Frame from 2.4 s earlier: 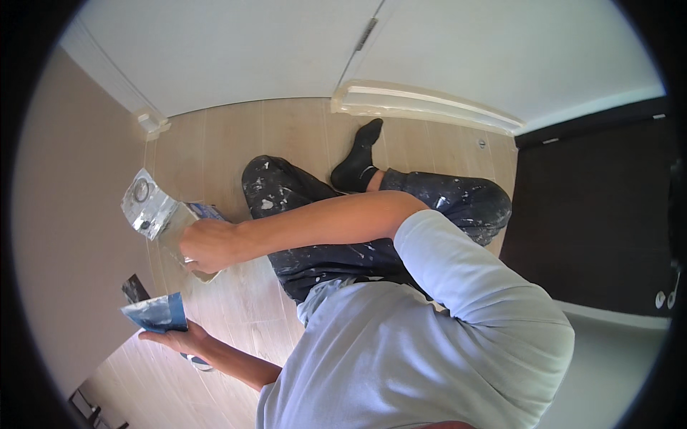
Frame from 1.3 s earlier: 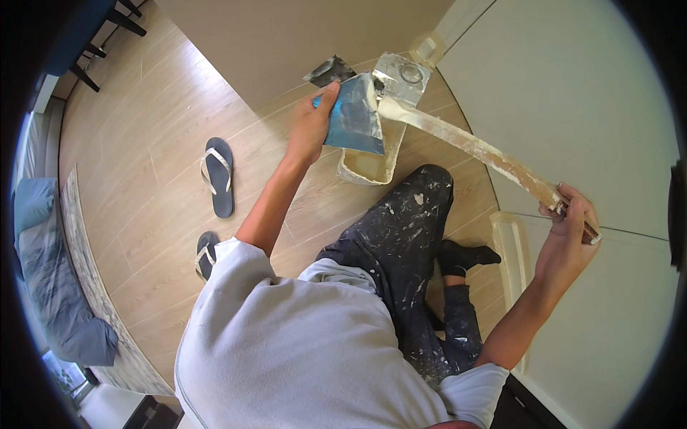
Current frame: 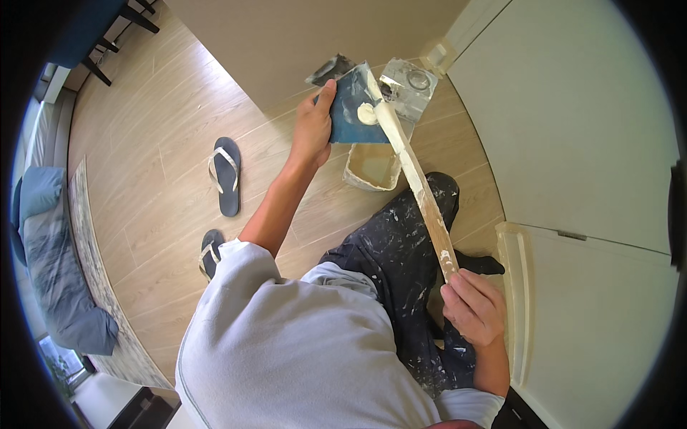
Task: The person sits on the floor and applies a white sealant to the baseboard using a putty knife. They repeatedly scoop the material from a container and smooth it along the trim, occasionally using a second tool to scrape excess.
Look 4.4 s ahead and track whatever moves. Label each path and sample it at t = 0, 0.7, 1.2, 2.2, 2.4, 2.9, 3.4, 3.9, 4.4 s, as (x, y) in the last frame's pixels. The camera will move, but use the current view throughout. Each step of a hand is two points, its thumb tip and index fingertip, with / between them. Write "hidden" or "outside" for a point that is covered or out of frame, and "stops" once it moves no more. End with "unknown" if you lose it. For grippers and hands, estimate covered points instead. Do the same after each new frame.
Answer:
blue putty scraper: (355, 107) (364, 112) (352, 107) (418, 100) (509, 166) (571, 318) (570, 313) (528, 286) (530, 305)
black putty scraper: (331, 70) (331, 70) (331, 70) (524, 133) (549, 257) (530, 329) (541, 331) (538, 356) (525, 331)
long wooden stir stick: (419, 188) (471, 188) (464, 184) (412, 159) stops
left hand: (330, 82)/(350, 90) (336, 86)/(353, 95) (316, 85)/(337, 93) (382, 54)/(410, 62) (498, 117)/(511, 128) (576, 315)/(569, 308) (573, 306)/(559, 301) (552, 266)/(538, 281) (553, 298)/(542, 312)
right hand: (446, 294)/(446, 289) (509, 317)/(515, 303) (510, 246)/(509, 233) (554, 155)/(539, 135) (565, 276)/(561, 254) (534, 351)/(536, 339) (542, 344)/(544, 338) (529, 364)/(540, 360) (518, 338)/(537, 330)

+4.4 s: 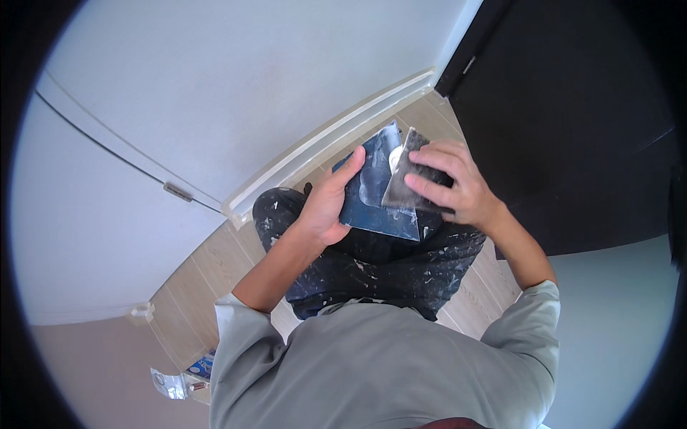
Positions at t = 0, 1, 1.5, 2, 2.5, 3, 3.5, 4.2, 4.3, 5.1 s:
blue putty scraper: (370, 188) (376, 143) (282, 189) (243, 220) (236, 226) (238, 224) (244, 219) stops
black putty scraper: (413, 174) (428, 135) (425, 110) (411, 103) (410, 97) (393, 104) (368, 119) (411, 103) (412, 101) (395, 103)
left hand: (357, 147)/(383, 153) (367, 154)/(373, 134) (261, 175)/(275, 171) (229, 211)/(241, 209) (221, 214)/(236, 209) (223, 211)/(237, 206) (228, 205)/(243, 206) (226, 210)/(240, 208) (227, 209)/(242, 206) (231, 204)/(244, 203)
right hand: (423, 200)/(407, 183) (443, 125)/(419, 134) (421, 117)/(415, 114) (405, 111)/(406, 110) (402, 107)/(405, 101) (381, 118)/(384, 109) (355, 135)/(362, 123) (403, 112)/(405, 107) (404, 109)/(406, 105) (384, 117)/(388, 104)

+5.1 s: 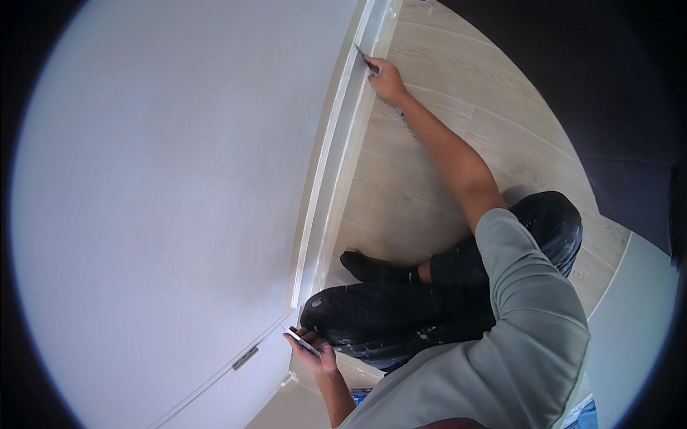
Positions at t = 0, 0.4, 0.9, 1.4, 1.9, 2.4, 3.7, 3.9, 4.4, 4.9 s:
blue putty scraper: (302, 341) (299, 335) (303, 327) (355, 340) (346, 349) (387, 374) outside outside (349, 243) (364, 264)
black putty scraper: (366, 59) (349, 114) (352, 164) (392, 388) (454, 300) (417, 341) outside outside (412, 27) (394, 1)
left hand: (284, 336)/(291, 332) (283, 333)/(292, 329) (284, 331)/(290, 322) (330, 333)/(366, 329) (294, 358)/(319, 328) (361, 383)/(381, 362) outside outside (315, 243)/(332, 232) (341, 253)/(361, 249)
right hand: (372, 75)/(364, 54) (356, 128)/(350, 105) (355, 172)/(349, 156) (420, 380)/(383, 411) (459, 313)/(453, 291) (429, 349)/(419, 323) outside outside (412, 40)/(405, 40) (397, 10)/(400, 5)

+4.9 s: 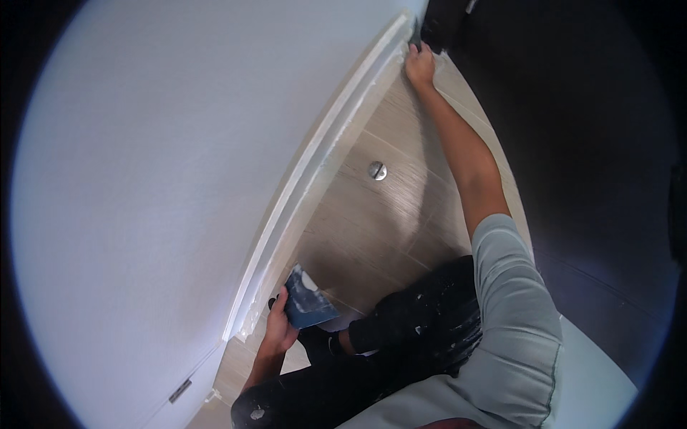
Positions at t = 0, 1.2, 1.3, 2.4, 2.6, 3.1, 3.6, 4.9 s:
blue putty scraper: (306, 300) (295, 300) (295, 299) (330, 359) (339, 414) (330, 314) (307, 303) (302, 304)
black putty scraper: (415, 35) (373, 57) (368, 65) (397, 321) (429, 363) (420, 246) (410, 33) (373, 49)
left hand: (283, 288)/(302, 283) (269, 287)/(288, 282) (269, 287)/(287, 282) (286, 369)/(313, 337) outside/(315, 401) (330, 330)/(320, 313) (302, 311)/(299, 307) (293, 305)/(292, 306)
right hand: (414, 46)/(418, 41) (367, 76)/(369, 55) (362, 81)/(364, 60) (416, 312)/(388, 330) (451, 360)/(425, 352) (444, 240)/(418, 237) (408, 45)/(412, 37) (369, 63)/(370, 41)

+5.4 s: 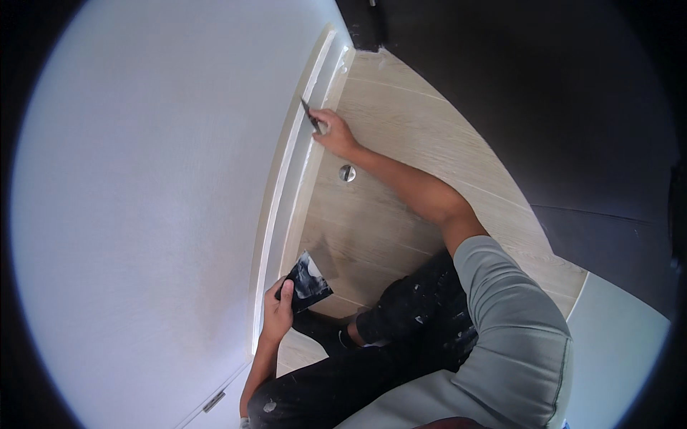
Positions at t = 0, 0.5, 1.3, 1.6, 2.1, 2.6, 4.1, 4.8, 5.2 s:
blue putty scraper: (307, 283) (284, 284) (287, 297) (288, 299) (246, 303) (275, 301) (291, 292) stops
black putty scraper: (310, 116) (316, 292) (351, 41) (348, 38) (295, 246) (307, 266) (351, 41) (348, 31) (349, 33)
left hand: (289, 280)/(297, 283) (265, 271)/(289, 262) (259, 285)/(274, 274) (260, 287)/(275, 275) (252, 337)/(240, 299) (280, 316)/(273, 305) (270, 288)/(285, 289) stops
right hand: (315, 132)/(312, 110) (334, 303)/(303, 306) (352, 53)/(353, 41) (352, 50)/(356, 40) (311, 236)/(295, 243) (322, 260)/(303, 264) (344, 49)/(349, 39) (349, 41)/(350, 32) (348, 42)/(349, 31)

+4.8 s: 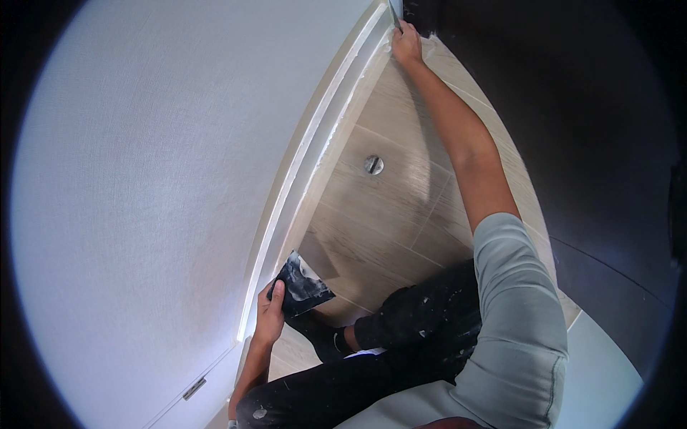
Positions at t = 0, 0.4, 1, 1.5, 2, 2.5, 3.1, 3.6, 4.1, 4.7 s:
blue putty scraper: (302, 285) (302, 285) (301, 284) (300, 283) (293, 287) (288, 298) stops
black putty scraper: (395, 17) (396, 20) (374, 54) (339, 108) (344, 238) (367, 137) (402, 22) (399, 22) (385, 43) (349, 94)
right hand: (395, 28)/(396, 19) (392, 28)/(395, 17) (374, 70)/(371, 49) (344, 132)/(343, 104) (353, 240)/(333, 221) (377, 146)/(358, 120) (401, 33)/(402, 26) (393, 33)/(398, 23) (381, 57)/(383, 37) (350, 118)/(352, 92)

